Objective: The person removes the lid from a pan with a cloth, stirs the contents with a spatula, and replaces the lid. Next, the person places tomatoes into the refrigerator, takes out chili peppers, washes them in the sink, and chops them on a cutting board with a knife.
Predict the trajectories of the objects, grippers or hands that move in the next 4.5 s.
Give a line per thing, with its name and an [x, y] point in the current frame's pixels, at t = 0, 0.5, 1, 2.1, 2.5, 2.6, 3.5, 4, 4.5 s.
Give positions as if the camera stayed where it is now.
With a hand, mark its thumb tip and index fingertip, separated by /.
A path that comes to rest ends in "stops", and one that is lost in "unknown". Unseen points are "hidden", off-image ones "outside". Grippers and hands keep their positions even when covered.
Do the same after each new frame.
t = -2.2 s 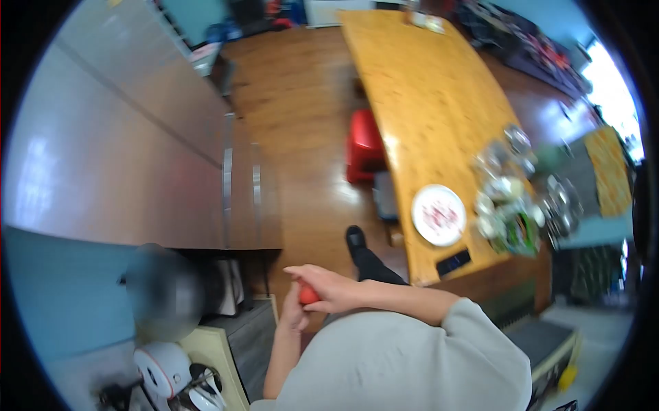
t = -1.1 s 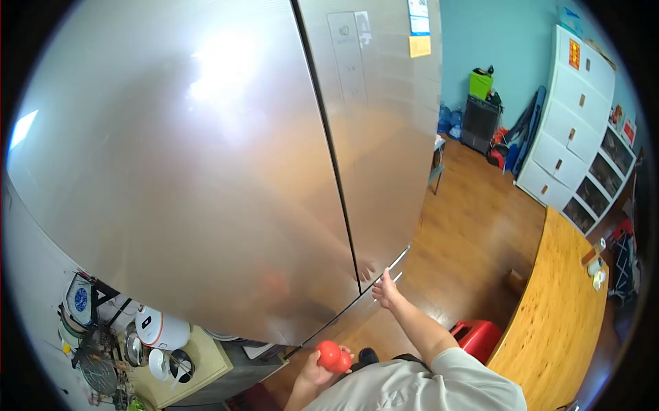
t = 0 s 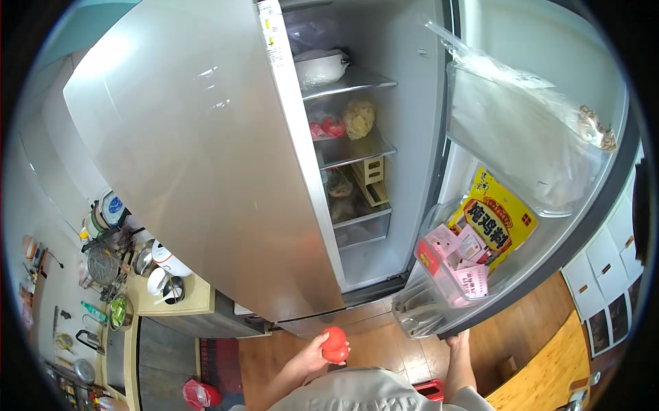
pair of red tomatoes: [335, 345] [369, 339] [378, 340] [408, 351] [396, 342] [392, 341] [411, 346] [413, 354] [408, 350]
steel left refrigerator door: [216, 164] [216, 164] [216, 164] [200, 169] [135, 253] [128, 260] [130, 279] stops
clear plastic bag of tomatoes: [326, 127] [326, 127] [326, 127] [326, 127] [326, 127] [326, 127] [321, 129] [328, 131] [322, 144]
left hand: [324, 332]/[340, 336] [373, 337]/[373, 334] [382, 343]/[370, 312] [283, 323]/[308, 316] [266, 357]/[283, 343] [254, 364]/[270, 350] [344, 141]/[342, 134] [336, 114]/[323, 118] [327, 119]/[317, 114]
right hand: [464, 311]/[453, 309] [391, 327]/[375, 329] [382, 328]/[365, 321] [420, 342]/[408, 335] [406, 332]/[392, 328] [402, 330]/[388, 327] [423, 338]/[410, 330] [427, 349]/[417, 339] [421, 345]/[411, 335]

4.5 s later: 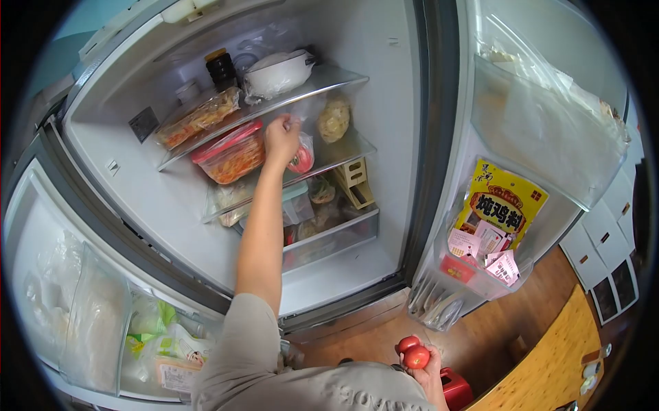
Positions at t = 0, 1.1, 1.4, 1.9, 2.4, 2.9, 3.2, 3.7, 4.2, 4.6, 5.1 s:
pair of red tomatoes: [414, 352] [400, 354] [389, 354] [361, 322] [330, 276] [320, 276] [312, 279] hidden hidden hidden hidden
clear plastic bag of tomatoes: [300, 152] [336, 262] [330, 265] [333, 272] [330, 285] [321, 284] [320, 279] [326, 285] [331, 324] [327, 310] [331, 322]
left hand: [301, 125]/[290, 120] [329, 274]/[326, 274] [321, 272]/[321, 271] [320, 273]/[322, 272] [301, 271]/[303, 274] [296, 266]/[302, 264] [286, 265]/[293, 267] [322, 300]/[305, 287] [358, 334]/[353, 315] [357, 324]/[348, 317] [348, 335]/[340, 326]
right hand: [426, 346]/[415, 337] [409, 345]/[395, 337] [399, 344]/[385, 336] [368, 310]/[352, 301] [331, 261]/[328, 265] [316, 267]/[313, 268] [338, 282]/[345, 264] [323, 277]/[325, 275] [316, 321]/[321, 312] [324, 310]/[329, 312] [317, 315]/[333, 321]

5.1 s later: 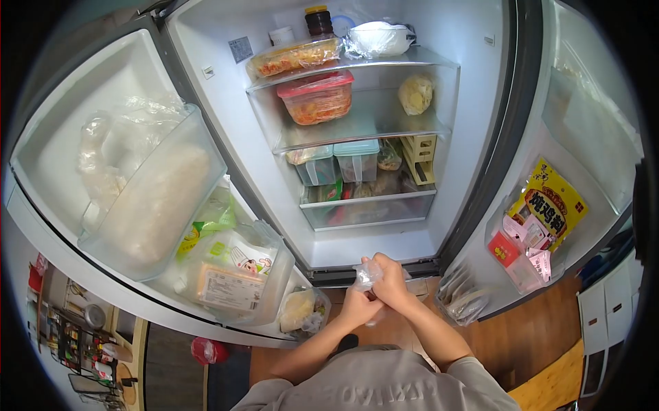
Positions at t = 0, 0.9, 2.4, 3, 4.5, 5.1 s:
steel left refrigerator door: [144, 200] [144, 200] [163, 179] [162, 174] [180, 183] [269, 103]
clear plastic bag of tomatoes: [369, 279] [393, 240] [368, 104] [362, 93] [376, 93] [376, 93]
clear bag of pale yellow food: [416, 94] [416, 94] [416, 94] [416, 94] [389, 176] [416, 324]
left hand: [383, 294]/[378, 283] [370, 315]/[374, 290] [293, 327]/[241, 327] [295, 324]/[241, 323] [293, 339]/[260, 334] [358, 289]/[352, 262]
right hand: [363, 264]/[375, 275] [397, 209]/[399, 215] [361, 124]/[379, 98] [364, 103]/[362, 83] [434, 163]/[428, 161] [453, 318]/[452, 316]

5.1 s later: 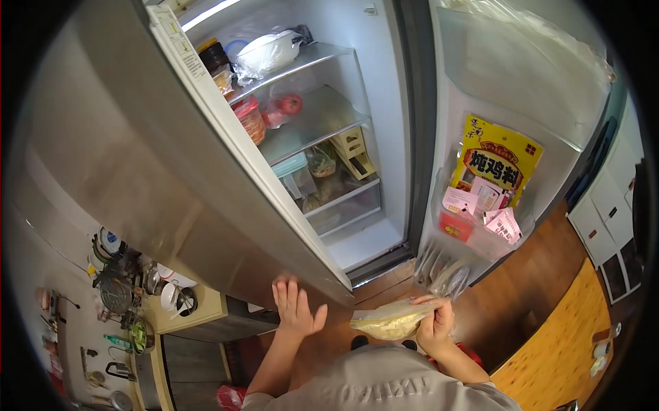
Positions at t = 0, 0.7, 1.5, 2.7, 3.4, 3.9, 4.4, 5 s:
steel right refrigerator door: [510, 139] [510, 139] [482, 166] hidden hidden hidden hidden hidden
steel left refrigerator door: [170, 175] [337, 196] stops
clear bag of pale yellow food: [393, 321] [389, 324] [350, 344] outside outside outside outside outside
left hand: [323, 306]/[303, 287] [378, 336]/[375, 313] [347, 354]/[344, 353] outside outside outside outside unknown
right hand: [426, 306]/[425, 304] [409, 306]/[409, 306] [550, 237]/[550, 222] [222, 315]/[221, 301] outside outside outside outside

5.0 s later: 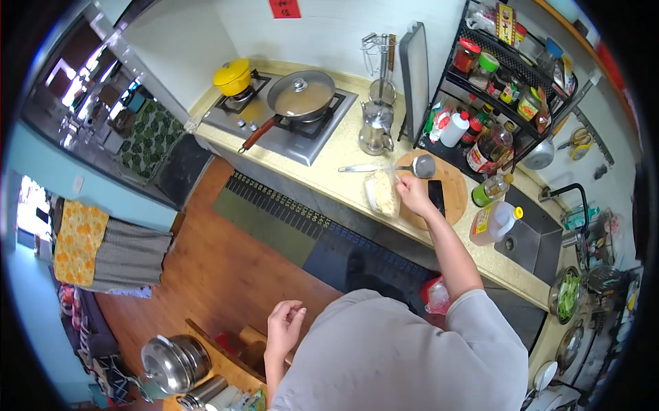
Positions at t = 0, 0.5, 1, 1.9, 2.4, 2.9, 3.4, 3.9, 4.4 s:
clear bag of pale yellow food: [382, 192] [393, 177] [392, 168] [409, 201] hidden hidden hidden hidden hidden
left hand: [305, 311]/[302, 306] [331, 231]/[329, 226] [346, 214]/[348, 209] [394, 268]/[396, 266] [435, 400]/[438, 398] outside outside outside outside
right hand: [397, 184]/[400, 191] [404, 180]/[410, 181] [402, 185]/[400, 183] [399, 309]/[405, 305] outside outside outside outside outside

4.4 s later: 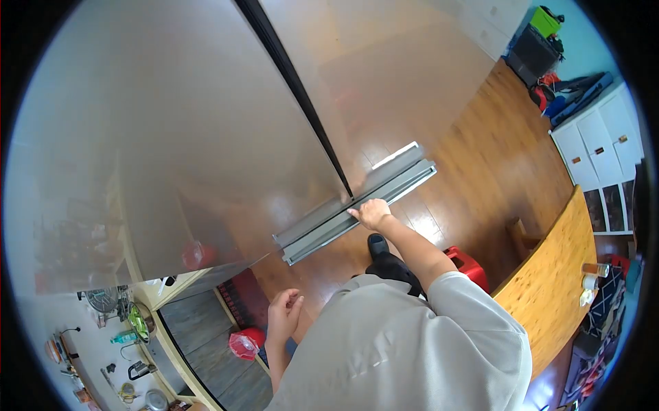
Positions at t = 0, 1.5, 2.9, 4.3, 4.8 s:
steel-fronted freezer drawer: [358, 214] [373, 238] stops
small bunch of red chili peppers: hidden hidden hidden [348, 277] [328, 297]
left hand: [302, 300]/[297, 293] [356, 319]/[346, 311] [359, 317]/[349, 308] [329, 269]/[341, 272] [319, 292]/[336, 303]
right hand: [350, 214]/[367, 219] [391, 212]/[387, 207] [378, 209]/[379, 209] [368, 279]/[359, 268] [389, 206]/[390, 205]

